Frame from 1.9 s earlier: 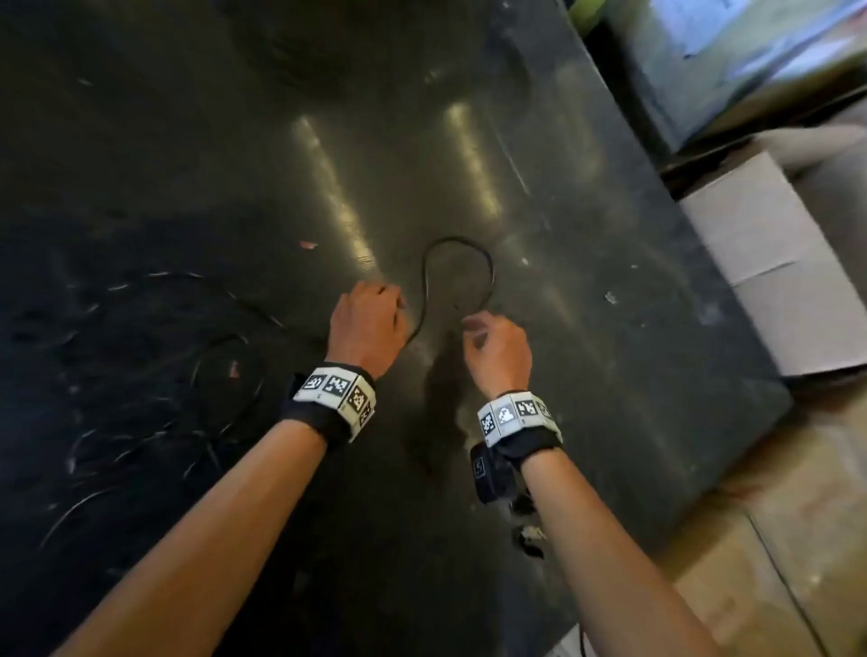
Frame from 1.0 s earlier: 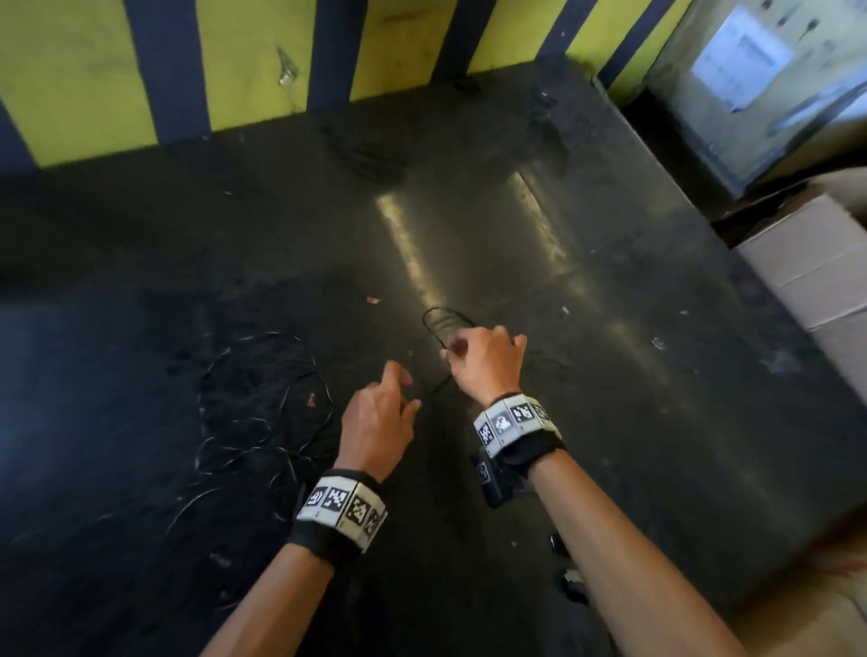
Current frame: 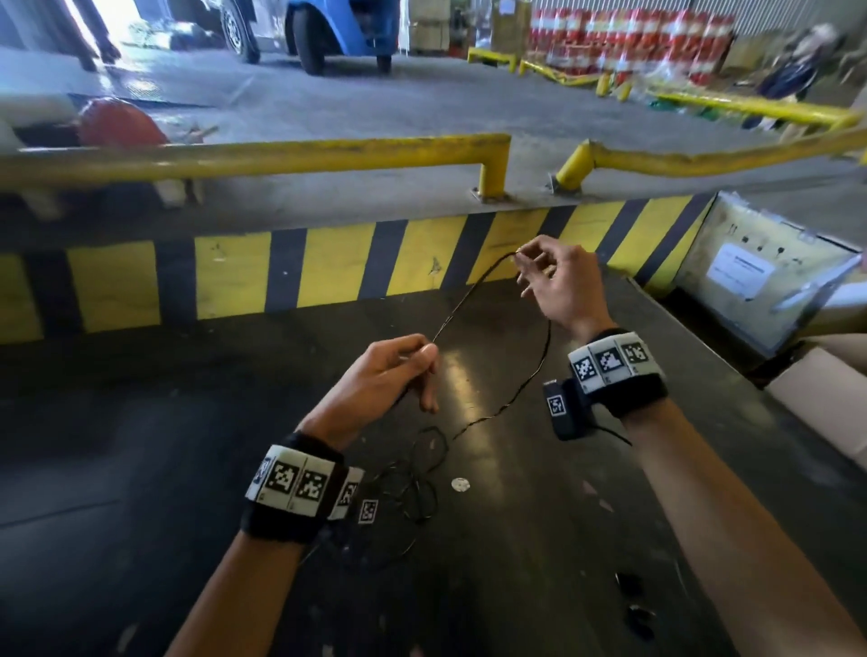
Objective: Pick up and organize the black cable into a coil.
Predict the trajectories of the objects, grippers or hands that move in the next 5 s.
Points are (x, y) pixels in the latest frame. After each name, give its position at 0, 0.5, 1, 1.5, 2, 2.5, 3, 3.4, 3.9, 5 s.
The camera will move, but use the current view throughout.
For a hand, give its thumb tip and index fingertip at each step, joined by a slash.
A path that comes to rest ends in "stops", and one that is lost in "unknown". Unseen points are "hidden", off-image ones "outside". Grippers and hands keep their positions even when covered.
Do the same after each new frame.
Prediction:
black cable: (467, 393) (407, 459) (420, 427) (418, 459) (432, 455) (465, 399) (381, 358) (413, 372) (350, 303) (282, 274)
left hand: (429, 349)/(433, 377) (382, 314)/(415, 302) (401, 245)/(423, 229) (329, 229)/(356, 220) (428, 308)/(444, 311) (448, 331)/(486, 328) (350, 244)/(375, 236) (406, 317)/(440, 311) (328, 243)/(353, 231) (267, 218)/(287, 200)
right hand: (513, 255)/(518, 261) (460, 325)/(463, 335) (449, 399)/(449, 409) (474, 429)/(478, 457) (504, 325)/(504, 362) (445, 227)/(451, 254) (410, 397)/(415, 424) (416, 219)/(428, 237) (370, 354)/(369, 382) (345, 369)/(357, 400)

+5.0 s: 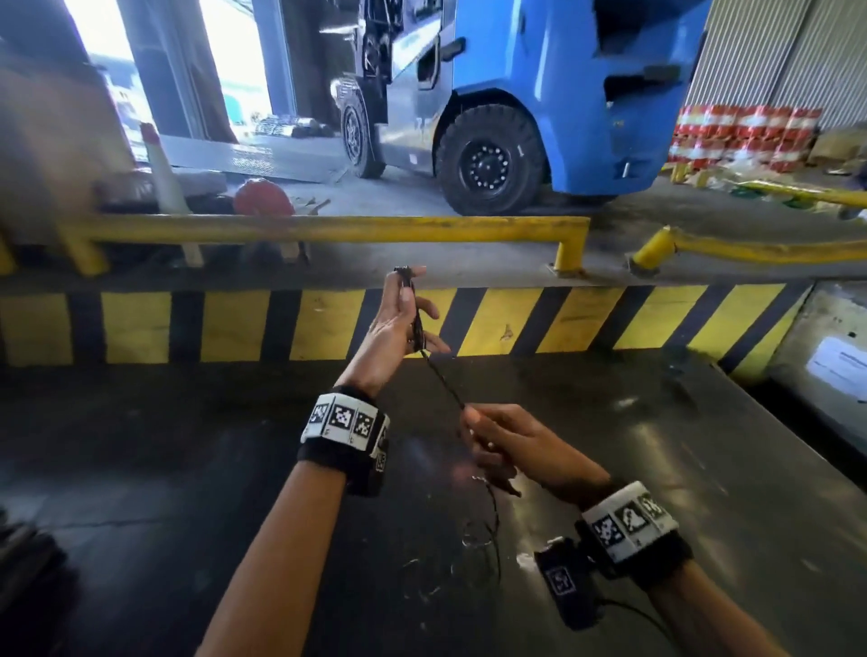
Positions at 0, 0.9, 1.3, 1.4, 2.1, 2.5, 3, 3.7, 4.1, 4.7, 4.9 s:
black cable: (419, 332) (439, 324) (429, 328) (444, 342) (442, 300) (427, 342) (439, 331) (419, 362) (458, 420) (399, 308) (409, 310)
left hand: (412, 287)/(427, 274) (419, 300)/(459, 276) (428, 303)/(442, 293) (448, 328)/(464, 317) (421, 278)/(453, 252) (431, 323)/(444, 315) (421, 308)/(462, 292) (424, 355)/(432, 355) (453, 392)/(499, 405) (371, 284)/(401, 266) (383, 290)/(408, 269)
right hand: (463, 419)/(468, 449) (474, 331)/(464, 335) (459, 371)/(457, 401) (469, 362)/(469, 380) (471, 340)/(464, 390) (479, 374)/(481, 399) (474, 341)/(471, 365) (480, 375)/(484, 383) (502, 291)/(506, 289) (474, 385)/(472, 395) (465, 383)/(464, 419)

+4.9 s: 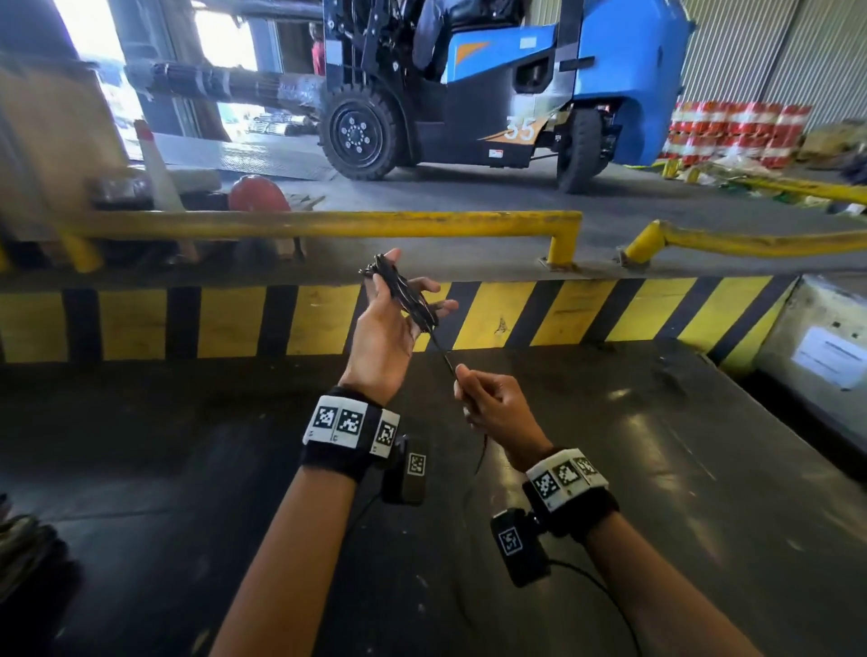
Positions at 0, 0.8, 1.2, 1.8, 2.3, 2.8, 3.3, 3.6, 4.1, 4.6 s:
black cable: (405, 295) (470, 373) (410, 343) (478, 426) (415, 373) (441, 426) (477, 465) (473, 459) (481, 449) (492, 435)
left hand: (379, 276)/(403, 256) (465, 346)/(499, 349) (405, 319)/(424, 311) (479, 402)/(508, 407) (408, 343)/(421, 335) (444, 403)/(460, 403) (465, 446)/(492, 460) (448, 427)/(473, 455) (447, 428)/(478, 427) (461, 410)/(471, 422)
right hand: (460, 365)/(459, 399) (479, 319)/(481, 345) (437, 432)/(448, 463) (497, 340)/(501, 349) (439, 446)/(437, 466) (457, 425)/(469, 430) (482, 418)/(465, 403) (490, 416)/(463, 404) (491, 413)/(478, 401) (497, 413)/(493, 390)

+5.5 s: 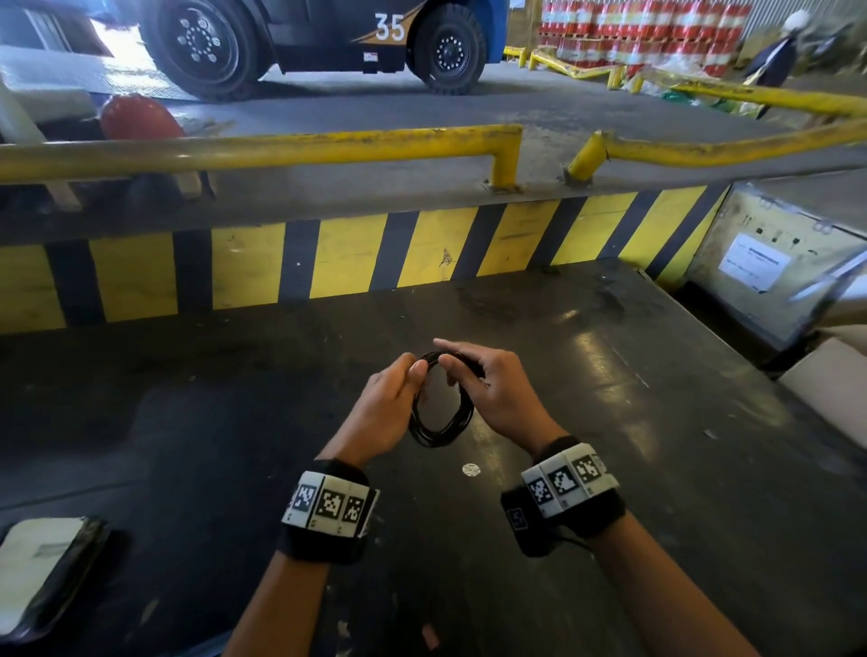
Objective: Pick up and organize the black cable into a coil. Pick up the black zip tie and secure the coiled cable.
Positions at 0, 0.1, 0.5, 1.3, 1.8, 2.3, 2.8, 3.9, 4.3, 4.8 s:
black cable: (442, 400) (441, 390) (435, 378) (495, 469) (512, 564) (513, 570) (532, 567) (501, 558) (496, 560) (490, 562)
black strap tie: (649, 601) (649, 601) (649, 601) (649, 601) (649, 601) (651, 599) (624, 558) (537, 514) (521, 517) (509, 520)
left hand: (420, 359)/(427, 387) (415, 354)/(426, 379) (406, 355)/(422, 374) (489, 442)/(482, 422) (517, 538)/(514, 522) (518, 545)/(515, 529) (533, 541)/(534, 522) (503, 527)/(507, 505) (500, 527)/(503, 508) (493, 525)/(491, 510)
right hand: (444, 357)/(438, 339) (448, 348)/(445, 338) (446, 356)/(443, 365) (504, 453)/(499, 456) (663, 609)/(644, 595) (647, 595)/(657, 608) (639, 567)/(633, 562) (539, 513)/(554, 515) (519, 520)/(534, 514) (523, 508)/(509, 517)

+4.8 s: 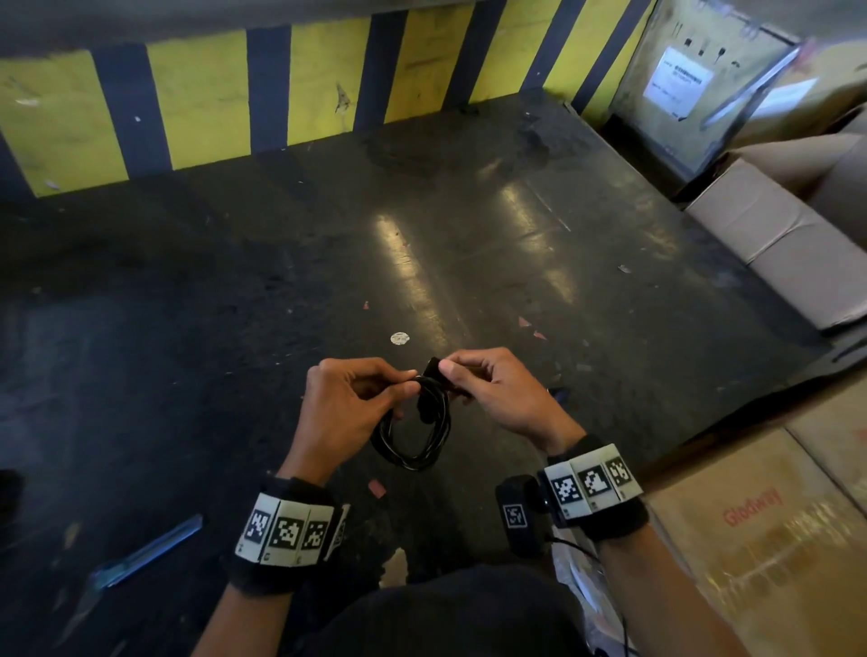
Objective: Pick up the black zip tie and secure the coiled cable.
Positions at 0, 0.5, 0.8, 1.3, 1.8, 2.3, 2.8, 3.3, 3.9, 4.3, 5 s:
black cable: (413, 424) (418, 428) (426, 433) (425, 436) (446, 447) (436, 401) (435, 385) (439, 386) (434, 387) (435, 384) (425, 388)
black strap tie: (432, 381) (429, 372) (435, 376) (438, 390) (450, 398) (437, 365) (432, 349) (438, 352) (431, 353) (428, 351) (415, 356)
black strap tie: (558, 396) (558, 396) (558, 396) (558, 396) (558, 396) (558, 396) (558, 396) (554, 388) (556, 389) (557, 388) (542, 379)
left hand: (413, 389)/(410, 375) (407, 388)/(407, 382) (409, 388)/(411, 389) (418, 382)/(415, 392) (429, 395)/(426, 404) (421, 388)/(413, 381) (419, 376)/(412, 369) (425, 379)/(419, 373) (419, 380)/(414, 373) (419, 376)/(411, 370) (409, 380)/(400, 373)
right hand: (443, 366)/(431, 378) (421, 386)/(428, 379) (429, 387)/(429, 366) (432, 398)/(435, 374) (443, 372)/(454, 389) (527, 359)/(521, 350) (571, 410)/(570, 407) (556, 401)/(554, 381) (545, 394)/(555, 374) (545, 384)/(542, 381) (539, 374)/(529, 360)

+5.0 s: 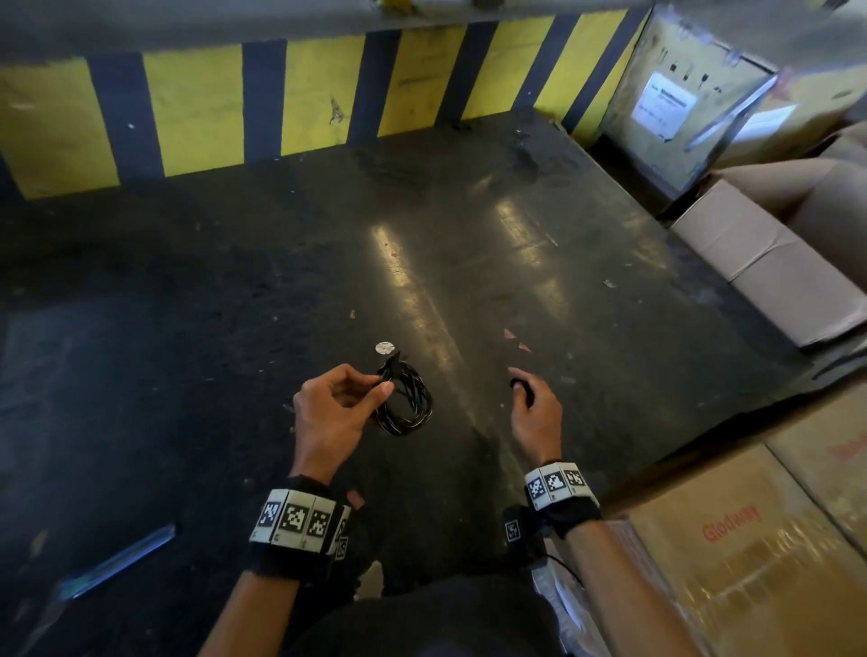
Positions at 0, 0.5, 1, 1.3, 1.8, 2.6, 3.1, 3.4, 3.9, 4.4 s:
black cable: (401, 397) (391, 397) (389, 400) (390, 407) (390, 413) (402, 370) (386, 353) (376, 340) (389, 380) (392, 403)
black strap tie: (390, 364) (381, 364) (377, 366) (378, 375) (381, 382) (373, 339) (345, 329) (328, 330) (349, 416) (362, 449)
black strap tie: (523, 390) (512, 391) (484, 390) (462, 438) (458, 450) (439, 378) (427, 377) (405, 337) (396, 369) (390, 374)
left hand: (386, 389)/(377, 382) (378, 388)/(370, 381) (373, 390)/(366, 384) (374, 397)/(367, 392) (376, 403)/(368, 398) (369, 367)/(362, 362) (347, 362)/(343, 359) (347, 360)/(339, 359) (364, 358)/(345, 323) (371, 375)/(367, 353)
right hand: (519, 386)/(510, 371) (507, 387)/(496, 380) (486, 387)/(470, 378) (465, 437)/(460, 423) (458, 461)/(468, 445) (435, 381)/(448, 369) (428, 365)/(416, 360) (417, 350)/(414, 334) (414, 363)/(408, 334) (413, 350)/(404, 348)

